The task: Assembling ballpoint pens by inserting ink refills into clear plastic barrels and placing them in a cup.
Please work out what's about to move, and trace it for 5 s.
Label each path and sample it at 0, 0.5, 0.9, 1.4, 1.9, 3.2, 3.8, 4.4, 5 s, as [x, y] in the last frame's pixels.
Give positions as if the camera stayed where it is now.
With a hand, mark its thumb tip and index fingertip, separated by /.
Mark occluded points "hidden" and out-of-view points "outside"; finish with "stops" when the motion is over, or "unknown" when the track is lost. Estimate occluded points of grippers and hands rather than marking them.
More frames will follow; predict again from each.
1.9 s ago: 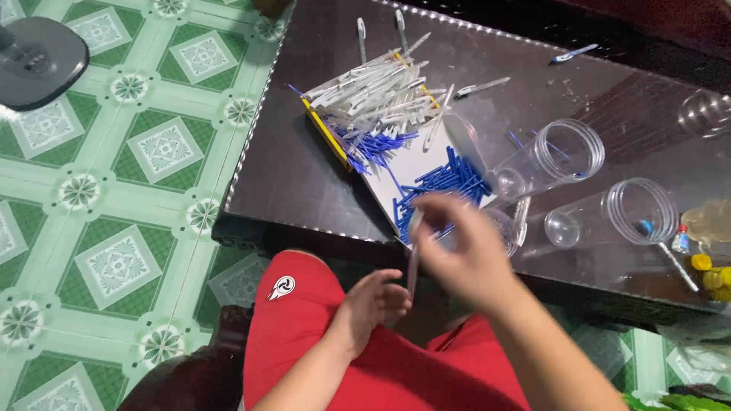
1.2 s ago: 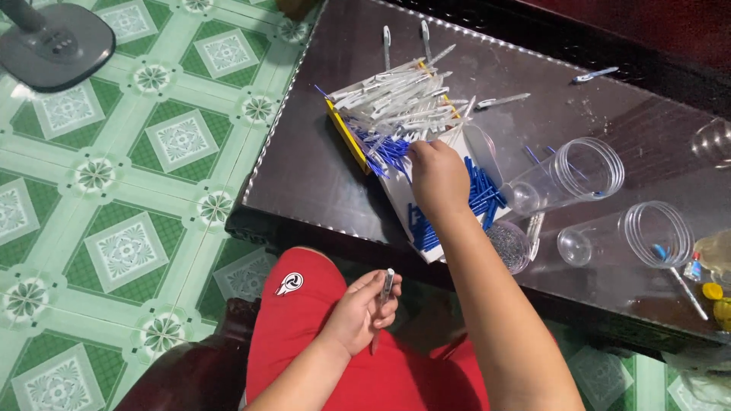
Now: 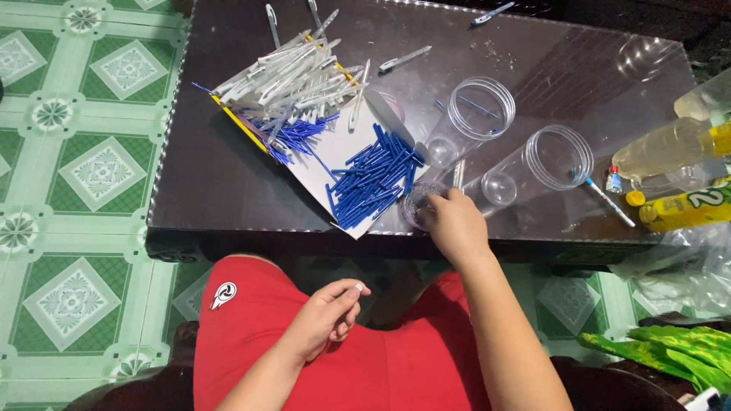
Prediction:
clear pen barrel: [358, 289] [351, 289] [350, 294] [347, 294] [348, 295] [313, 340] [360, 309] [361, 300] [344, 313]
thin blue ink refill: hidden hidden hidden hidden hidden [454, 265] [410, 288] [410, 285] [375, 282]
left hand: [357, 290]/[367, 296] [351, 291]/[362, 294] [351, 296]/[363, 290] [350, 293]/[360, 288] [344, 294]/[359, 287] [316, 299]/[327, 293] [361, 307]/[370, 302] [361, 301]/[370, 295] [354, 306]/[373, 303]
right hand: [423, 213]/[434, 213] [431, 212]/[430, 211] [363, 289]/[362, 288] [364, 285]/[360, 283] [366, 281]/[362, 278] [471, 250]/[436, 254] [392, 294]/[389, 287] [394, 288]/[388, 284] [362, 300]/[342, 293]

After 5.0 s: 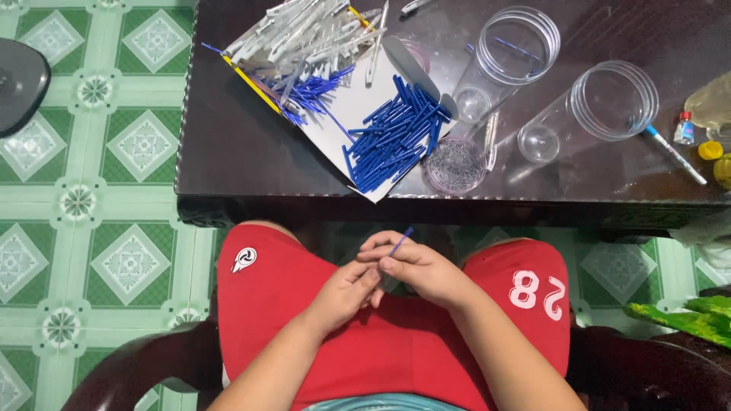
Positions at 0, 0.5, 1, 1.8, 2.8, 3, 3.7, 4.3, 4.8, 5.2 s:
clear pen barrel: [368, 274] [353, 285] [348, 284] hidden hidden hidden hidden [387, 291] [600, 111] hidden
thin blue ink refill: [399, 244] [366, 232] [365, 225] [384, 244] [384, 243] [387, 245] [385, 248] hidden hidden hidden
left hand: [378, 268]/[397, 266] [360, 257]/[371, 265] [360, 250]/[368, 260] [374, 265]/[382, 275] [374, 265]/[381, 273] [376, 266]/[384, 276] [376, 263]/[382, 273] [391, 298]/[394, 306] [384, 278]/[389, 265] [385, 266]/[389, 274]
right hand: [384, 261]/[364, 255] [406, 191]/[390, 168] [397, 157]/[396, 154] [405, 217]/[409, 186] [415, 215]/[412, 205] [412, 215]/[410, 207] [405, 226]/[405, 193] [395, 277]/[409, 299] [655, 92]/[630, 139] [535, 0]/[561, 32]

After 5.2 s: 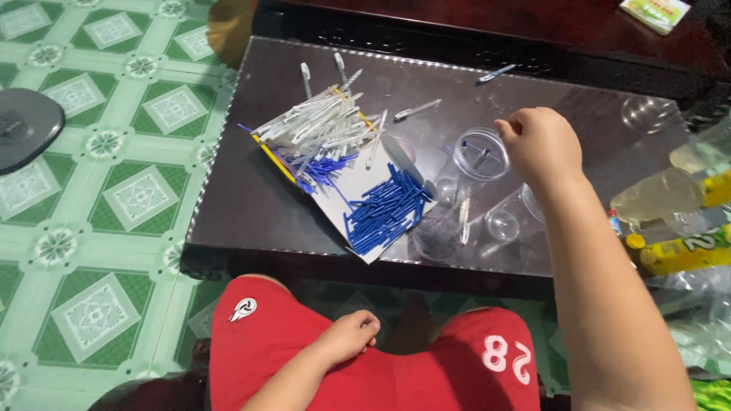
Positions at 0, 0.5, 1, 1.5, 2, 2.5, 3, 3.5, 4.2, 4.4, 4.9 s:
clear pen barrel: hidden hidden hidden hidden [419, 295] [424, 231] [435, 222] [436, 223] [395, 278] [391, 296] [380, 289]
thin blue ink refill: hidden hidden hidden hidden [378, 325] [376, 311] [375, 311] [375, 312] [364, 308] [362, 309] [353, 306]
left hand: [375, 323]/[378, 332] [375, 320]/[379, 326] [370, 317]/[380, 316] [372, 312]/[378, 315] [359, 314]/[400, 318] [377, 324]/[387, 322] [378, 322]/[383, 324] [377, 324]/[382, 325] [377, 317]/[374, 321] [372, 315]/[380, 320] [362, 308]/[369, 308]
right hand: [499, 122]/[518, 144] [355, 143]/[343, 143] [354, 133]/[351, 124] [351, 166]/[355, 171] [398, 301]/[402, 306] [422, 237]/[432, 238] [430, 229]/[439, 233] [436, 228]/[436, 231] [385, 266]/[382, 264] [411, 256]/[411, 251] [409, 269]/[403, 270]

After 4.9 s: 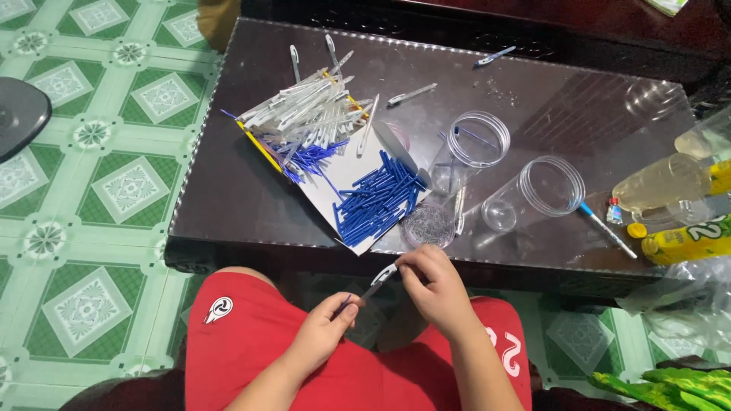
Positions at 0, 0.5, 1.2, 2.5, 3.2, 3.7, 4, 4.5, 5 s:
clear pen barrel: [373, 287] [374, 289] [364, 275] [367, 292] stops
thin blue ink refill: [345, 304] [344, 305] [335, 297] [409, 273] [416, 275] [420, 271] [422, 274] hidden hidden
right hand: [403, 267]/[396, 268] [404, 271]/[394, 256] [380, 266]/[379, 257] [441, 263]/[436, 260] [453, 268]/[449, 264] [460, 262]/[455, 259] [461, 266]/[458, 264] [386, 274]/[380, 273] [371, 239]/[372, 225]

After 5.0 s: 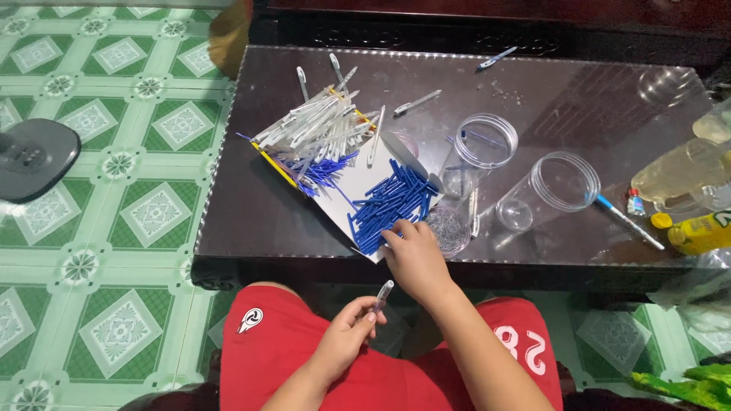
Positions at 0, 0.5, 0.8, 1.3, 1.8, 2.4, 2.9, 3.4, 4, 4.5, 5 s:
clear pen barrel: [380, 299] [372, 306] [366, 305] [369, 314] [372, 322] [369, 308] [369, 313] [370, 317] [367, 319] [369, 311] [364, 312]
left hand: [373, 317]/[384, 305] [369, 311]/[376, 301] [367, 303]/[380, 289] [376, 312]/[386, 307] [381, 321]/[380, 332] [372, 311]/[380, 297] [378, 313]/[384, 304] [380, 316]/[385, 311] [379, 320]/[381, 318] [376, 314]/[382, 305] [373, 313]/[381, 298]
right hand: [384, 247]/[384, 233] [403, 245]/[402, 243] [406, 295]/[402, 298] [396, 305]/[391, 303] [389, 312]/[383, 311] [392, 285]/[385, 285] [386, 312]/[382, 304] [392, 317]/[382, 306] [382, 311]/[378, 295] [387, 298]/[383, 298] [387, 312]/[388, 297]

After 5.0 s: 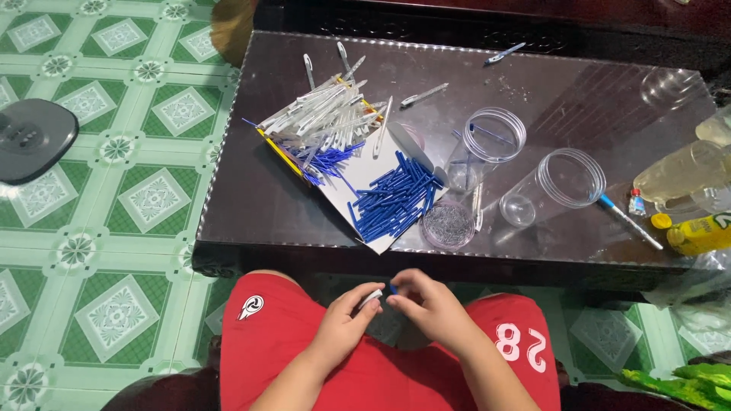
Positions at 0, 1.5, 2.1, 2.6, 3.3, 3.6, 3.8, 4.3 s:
clear pen barrel: [368, 300] [375, 301] [375, 312] [374, 298] [374, 309] [367, 334] [366, 346] [374, 306]
left hand: [376, 302]/[384, 287] [381, 305]/[386, 307] [381, 317]/[385, 317] [370, 300]/[372, 319] [373, 307]/[363, 332] [372, 323]/[376, 344] [374, 330]/[376, 356] [376, 311]/[378, 323]
right hand: [390, 301]/[392, 287] [404, 289]/[391, 279] [385, 308]/[377, 308] [387, 291]/[386, 293] [386, 303]/[395, 310] [384, 321]/[388, 327] [385, 334]/[396, 339] [387, 294]/[399, 307]

